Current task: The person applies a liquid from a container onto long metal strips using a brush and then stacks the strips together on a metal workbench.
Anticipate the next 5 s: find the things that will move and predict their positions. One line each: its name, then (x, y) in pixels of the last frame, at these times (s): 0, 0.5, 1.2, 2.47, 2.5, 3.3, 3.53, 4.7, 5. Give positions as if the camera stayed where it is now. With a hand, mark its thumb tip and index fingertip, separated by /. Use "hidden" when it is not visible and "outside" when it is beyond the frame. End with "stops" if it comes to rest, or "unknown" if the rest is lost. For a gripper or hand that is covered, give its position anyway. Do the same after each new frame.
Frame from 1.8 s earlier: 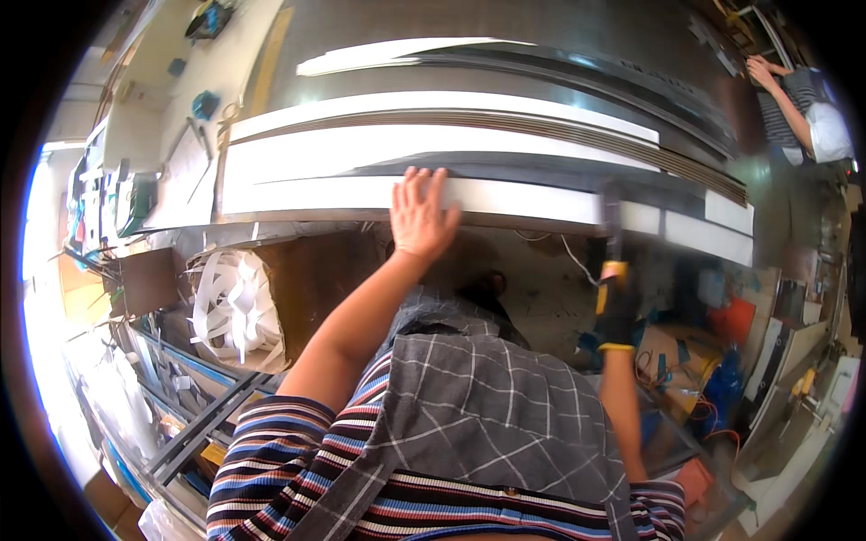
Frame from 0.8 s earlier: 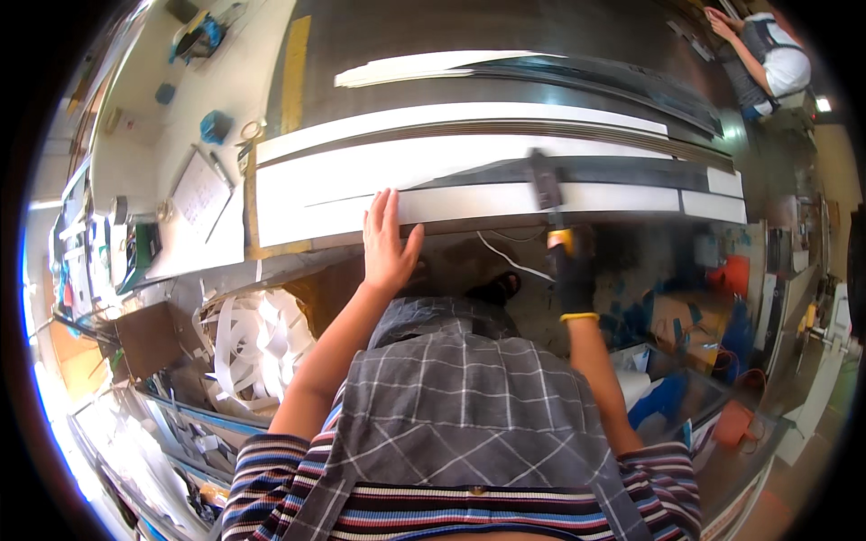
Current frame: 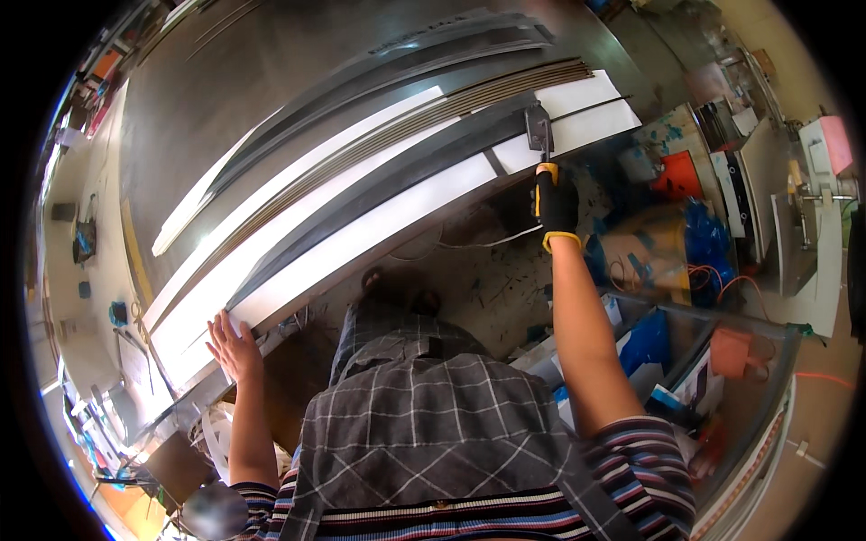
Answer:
hand roller with yellow handle: (543, 151) (560, 147) (644, 98) (654, 103) stops
long dark strip with attached rod: (386, 180) (386, 180) (405, 199) (334, 55) stops
left hand: (240, 325)/(222, 311) (238, 334)/(220, 324) (448, 223)/(448, 208) (479, 179)/(466, 167) (478, 179)/(466, 168) (484, 187)/(471, 165) (477, 186)/(460, 157) (486, 178)/(467, 164) (489, 172)/(472, 161)
right hand: (527, 177)/(534, 185) (559, 171)/(562, 175) (606, 117)/(608, 102) (558, 71)/(557, 71) (571, 84)/(571, 84) (615, 102)/(625, 106) (616, 97)/(623, 100) (551, 70)/(546, 64) (550, 66)/(540, 57)

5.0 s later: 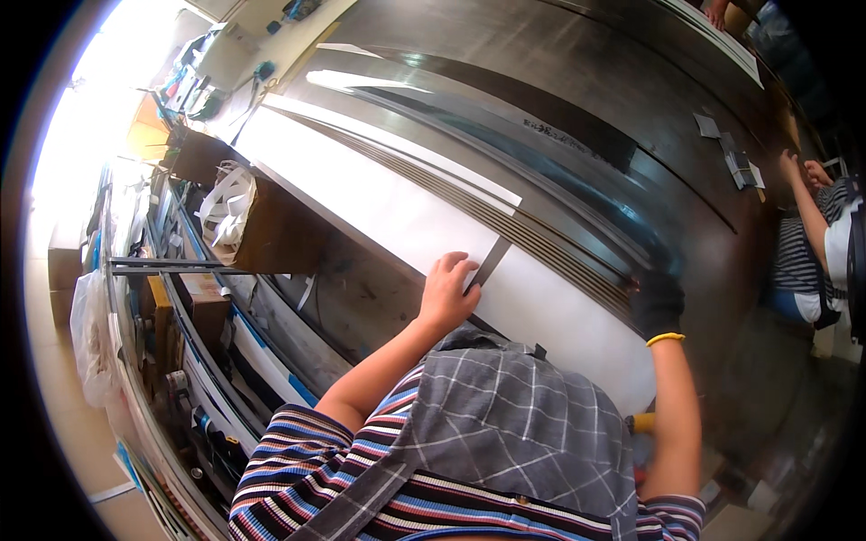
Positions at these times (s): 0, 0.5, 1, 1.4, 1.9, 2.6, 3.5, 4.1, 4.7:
thin brown metal rod: (518, 212) (486, 249) (460, 258) (468, 237) stops
long dark adhesive strip: hidden hidden hidden (563, 167) (570, 164) (481, 214) (416, 245) (415, 250) (432, 254)
left hand: (474, 286)/(474, 266) (467, 275)/(466, 254) (465, 260)/(458, 226) (508, 202)/(511, 167) (527, 189)/(530, 164) (334, 121)/(370, 101) (365, 196)/(359, 193) (349, 189)/(353, 185) (325, 179)/(320, 180)
right hand: (637, 289)/(639, 273) (621, 349)/(633, 355) (616, 351)/(629, 350) (670, 236)/(660, 236) (646, 212)/(646, 210) (665, 327)/(663, 327) (535, 324)/(554, 324) (521, 318)/(541, 317) (524, 324)/(545, 324)

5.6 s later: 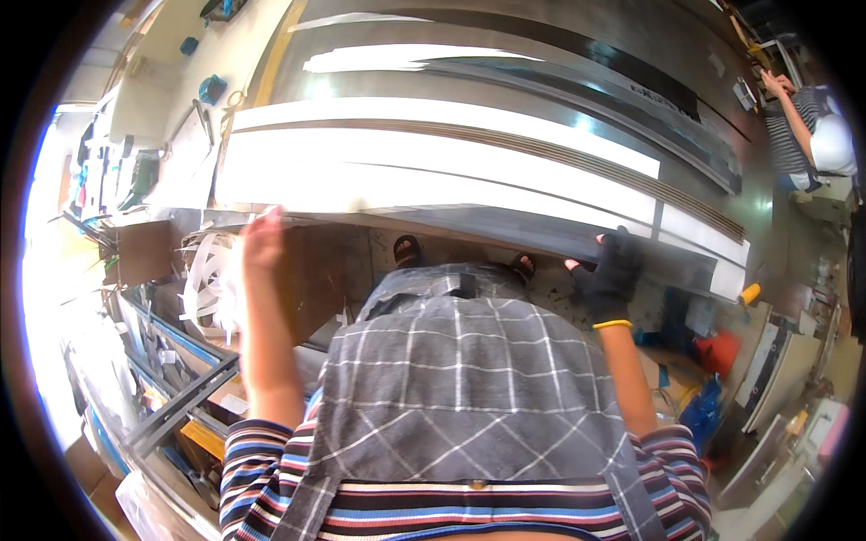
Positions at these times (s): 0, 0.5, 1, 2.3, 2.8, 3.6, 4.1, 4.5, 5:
long dark adhesive strip: (507, 227) (474, 228) (446, 209) (395, 200) (389, 199) (403, 187) (406, 203) (412, 204) (416, 206)
narrow white backing strip: (284, 214) (161, 270) hidden hidden hidden hidden hidden hidden hidden
left hand: (244, 227)/(253, 221) (166, 295)/(166, 294) (301, 223)/(325, 223) (249, 177)/(270, 167) (252, 191)/(252, 184) (271, 183)/(266, 166) (276, 184)/(274, 168) stops
right hand: (573, 263)/(599, 241) (600, 264)/(598, 253) (608, 259)/(605, 246) (305, 183)/(319, 188) (302, 169)/(315, 171) (308, 167)/(321, 166) (530, 220)/(552, 218) (583, 235)/(603, 237) (583, 234)/(600, 234)

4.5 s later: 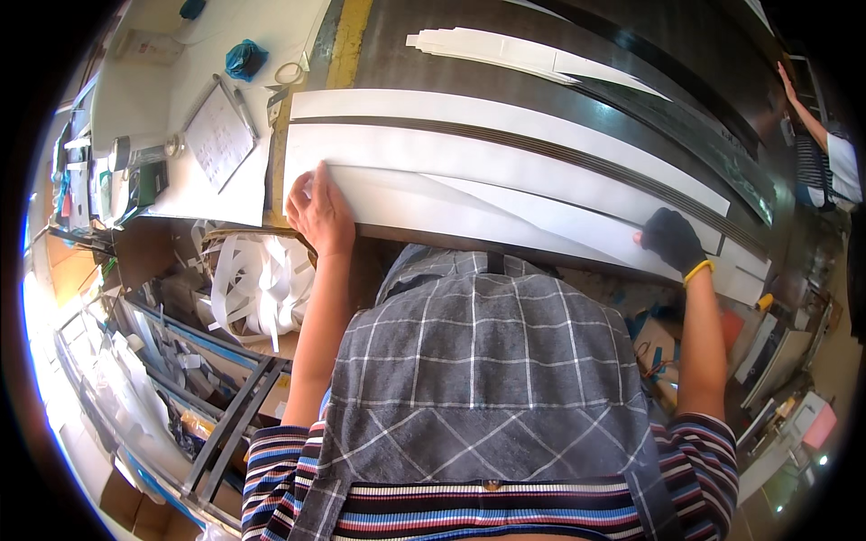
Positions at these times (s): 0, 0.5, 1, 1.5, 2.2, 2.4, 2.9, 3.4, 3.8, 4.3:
long dark adhesive strip: (494, 210) (495, 209) (494, 207) (502, 212) (545, 223) (545, 221) (570, 224) (576, 228) (585, 227) (572, 219)
left hand: (331, 185)/(324, 165) (331, 185)/(323, 165) (331, 185)/(322, 165) (453, 211)/(439, 166) (426, 201)/(397, 166) (426, 200)/(395, 165) (605, 244)/(618, 206) (600, 240)/(611, 205) (644, 261)/(663, 231) (679, 274)/(699, 252)
right hand: (636, 239)/(651, 241) (634, 236)/(647, 236) (632, 232)/(647, 233) (633, 234)/(646, 229) (697, 249)/(703, 250) (698, 247)/(706, 249) (699, 246)/(707, 248) (710, 251)/(722, 254) (711, 263)/(723, 266) (709, 265)/(720, 263)

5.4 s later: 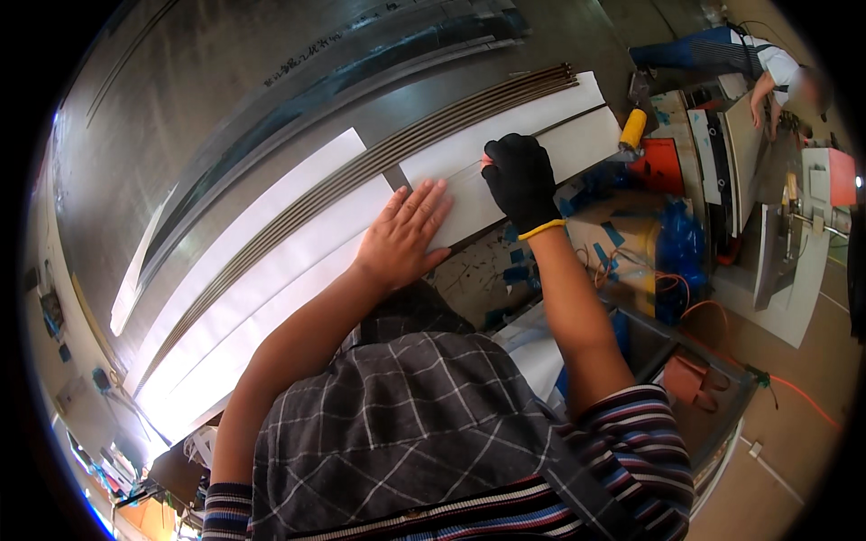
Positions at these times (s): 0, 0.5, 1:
long dark adhesive strip: (318, 284) (431, 216) (333, 284)
wide white backing paper: (463, 200) (398, 276) (235, 406)
left hand: (445, 250)/(447, 197) (384, 294)/(394, 276) (239, 442)/(236, 440)
right hand: (485, 165)/(491, 162) (490, 182)/(498, 149) (638, 123)/(637, 126)

